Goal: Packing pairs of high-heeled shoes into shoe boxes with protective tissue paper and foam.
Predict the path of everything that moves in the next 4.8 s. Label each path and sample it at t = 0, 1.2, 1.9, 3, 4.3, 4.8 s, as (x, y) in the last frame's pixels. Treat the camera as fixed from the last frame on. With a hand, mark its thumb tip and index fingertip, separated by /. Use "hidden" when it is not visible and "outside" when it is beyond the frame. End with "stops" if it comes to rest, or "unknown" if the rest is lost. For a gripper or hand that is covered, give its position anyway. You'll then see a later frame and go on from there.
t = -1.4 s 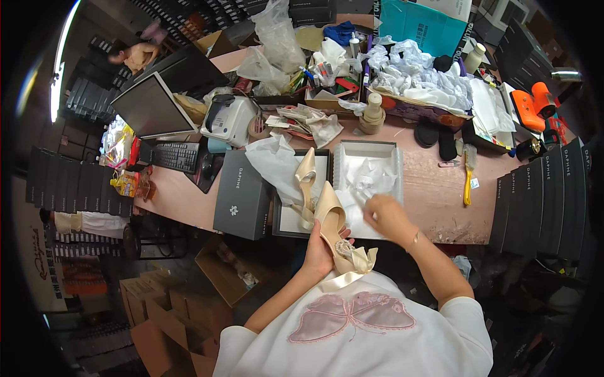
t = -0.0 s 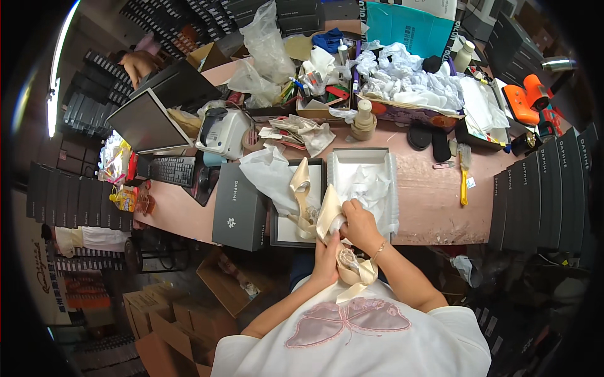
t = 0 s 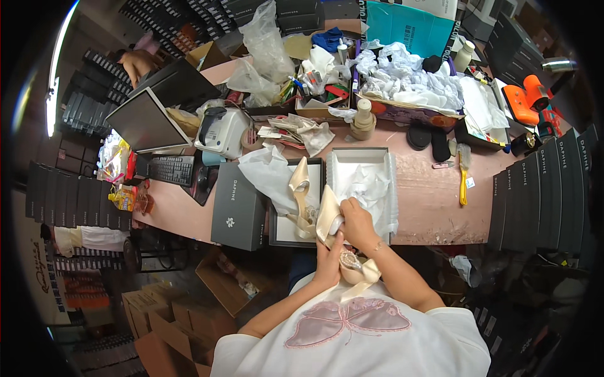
cream high-heeled shoe with ribbon: (341, 238) (340, 242) (365, 214) (368, 208) (421, 184) (420, 198)
cream high-heeled shoe with ribbon: (301, 196) (301, 196) (305, 200) (330, 212) (328, 243) (400, 246)
white translucent shoe bag: (368, 188) (368, 188) (368, 188) (368, 188) (368, 188) (357, 201)
left hand: (333, 232)/(337, 227) (333, 235)/(345, 239) (304, 213)/(311, 206) (331, 240)/(337, 234) (340, 254)/(335, 249) (362, 175)/(360, 170)
right hand: (341, 222)/(341, 209) (338, 229)/(342, 212) (366, 216)/(354, 208) (361, 239)/(358, 235) (393, 210)/(395, 193) (408, 286)/(394, 255)

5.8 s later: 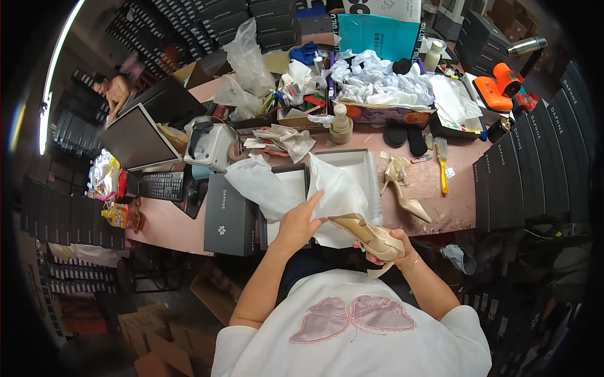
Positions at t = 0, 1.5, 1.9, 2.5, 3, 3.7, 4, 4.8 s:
cream high-heeled shoe with ribbon: (401, 191) (401, 191) (401, 191) (402, 186) (405, 200) (412, 209) (358, 229) (357, 236)
white translucent shoe bag: (337, 196) (450, 190) stops
white translucent shoe bag: (261, 187) (269, 192) (294, 185) (297, 219) (310, 214) (296, 184) (317, 170) (316, 182)
left hand: (320, 216)/(316, 207) (250, 182)/(243, 177) (292, 216)/(285, 203) (289, 216)/(284, 218) (307, 217)/(298, 221) (311, 189)/(305, 179) (311, 190)/(306, 181) (337, 206)/(343, 190)
right hand: (396, 229)/(357, 226) (427, 241)/(429, 236) (315, 185)/(315, 172) (396, 208)/(404, 197) (414, 205)/(414, 191) (443, 228)/(428, 215) (396, 228)/(376, 213) (383, 233)/(362, 224)

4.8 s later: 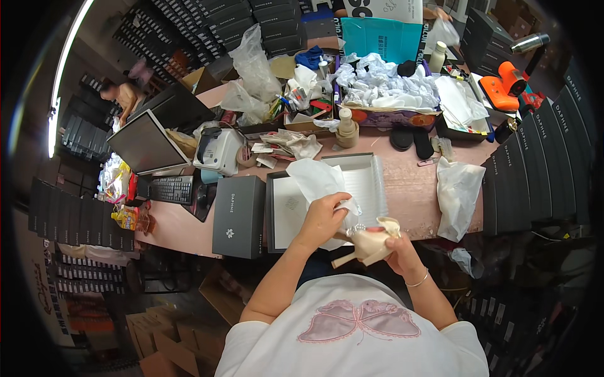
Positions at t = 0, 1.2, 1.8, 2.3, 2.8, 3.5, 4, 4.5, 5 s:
cream high-heeled shoe with ribbon: (361, 240) (369, 207) hidden hidden (336, 200) (346, 206) hidden hidden hidden
white translucent shoe bag: (322, 187) (368, 201) (343, 214) (422, 236) (339, 206) (348, 213) (340, 200) hidden hidden
white ribbed foam sheet: (361, 188) (361, 188) (361, 188) (361, 188) (361, 188) (354, 200) (325, 200) (365, 196) (374, 201)
small clear packet of heel tips: hidden hidden hidden (347, 200) (303, 184) (280, 184) stops
left hand: (343, 210)/(349, 194) (391, 258)/(395, 234) (337, 251)/(329, 223) (347, 200)/(350, 197) (318, 188)/(318, 187) (329, 237)/(329, 246) (347, 251)/(348, 244) (357, 221)/(351, 209) (368, 194)/(363, 184)
right hand: (388, 237)/(368, 228) (381, 201)/(365, 184) (372, 228)/(362, 214) (428, 244)/(422, 234) (341, 217)/(349, 200) (353, 230)/(357, 221) (342, 231)/(346, 224) (451, 238)/(471, 226) (484, 186)/(483, 175)

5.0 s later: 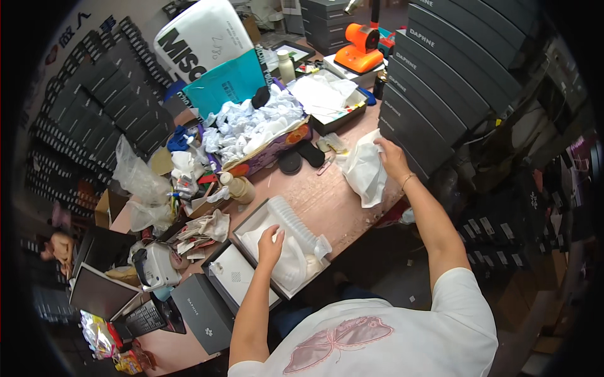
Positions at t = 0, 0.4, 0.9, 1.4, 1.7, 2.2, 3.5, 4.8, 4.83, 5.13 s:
white translucent shoe bag: (366, 168) (319, 246) (254, 289) (261, 263) (273, 237) (276, 242) hidden hidden hidden hidden
white ribbed foam sheet: (287, 243) (259, 247) (259, 247) (259, 247) (259, 247) (262, 252) (270, 248) hidden hidden hidden
dark gray shoe box lid: (238, 277) (238, 277) (238, 277) (238, 277) (238, 277) (234, 286) (207, 265) (406, 7) outside hidden
dark gray shoe box: (282, 248) (282, 248) (282, 248) (282, 248) (282, 248) (282, 248) (282, 248) (397, 36) (432, 12) hidden
left hand: (286, 233)/(279, 226) (293, 237)/(312, 239) (290, 297)/(293, 283) (243, 272)/(224, 262) (295, 238)/(285, 241) (252, 284)/(244, 282) (248, 309)/(248, 298) (312, 73)/(345, 55) (349, 1)/(377, 5) (512, 193)/(524, 96)
right hand: (382, 152)/(375, 144) (318, 255)/(299, 256) (263, 310)/(250, 309) (300, 282)/(289, 252) (299, 258)/(296, 239) (317, 226)/(319, 232) (298, 260)/(290, 245) (421, 133)/(432, 109) (445, 88)/(477, 62) unknown

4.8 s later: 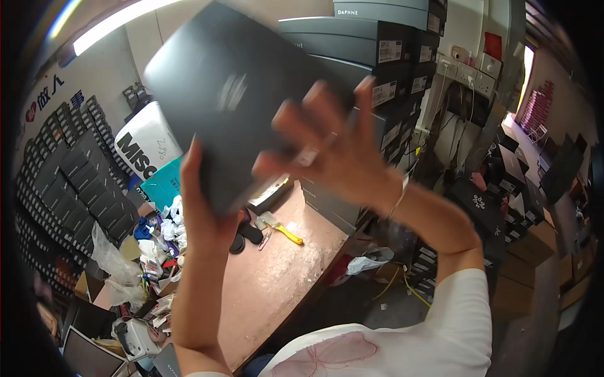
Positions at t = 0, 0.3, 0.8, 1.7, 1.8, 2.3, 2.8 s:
dark gray shoe box lid: (243, 99) outside hidden hidden hidden hidden hidden
dark gray shoe box: (260, 113) (344, 2) hidden hidden hidden hidden hidden
dark gray shoe box lid: (167, 364) (167, 364) (185, 374) (248, 319) (251, 304) (210, 325) (212, 334)
dark gray shoe box: hidden hidden (197, 373) (254, 320) (255, 305) (250, 302) (250, 302)
white ribbed foam sheet: hidden hidden hidden hidden hidden (229, 331) (247, 325)
left hand: (192, 144)/(222, 127) (337, 226)/(327, 145) outside (255, 345)/(244, 343) (248, 330)/(250, 326) (220, 358)/(212, 353) (270, 351)/(241, 342)
right hand: (282, 165)/(258, 153) (406, 19)/outside (314, 300)/(304, 283) (278, 316)/(286, 318) (279, 302)/(285, 307) (252, 357)/(240, 344) (256, 336)/(248, 324)

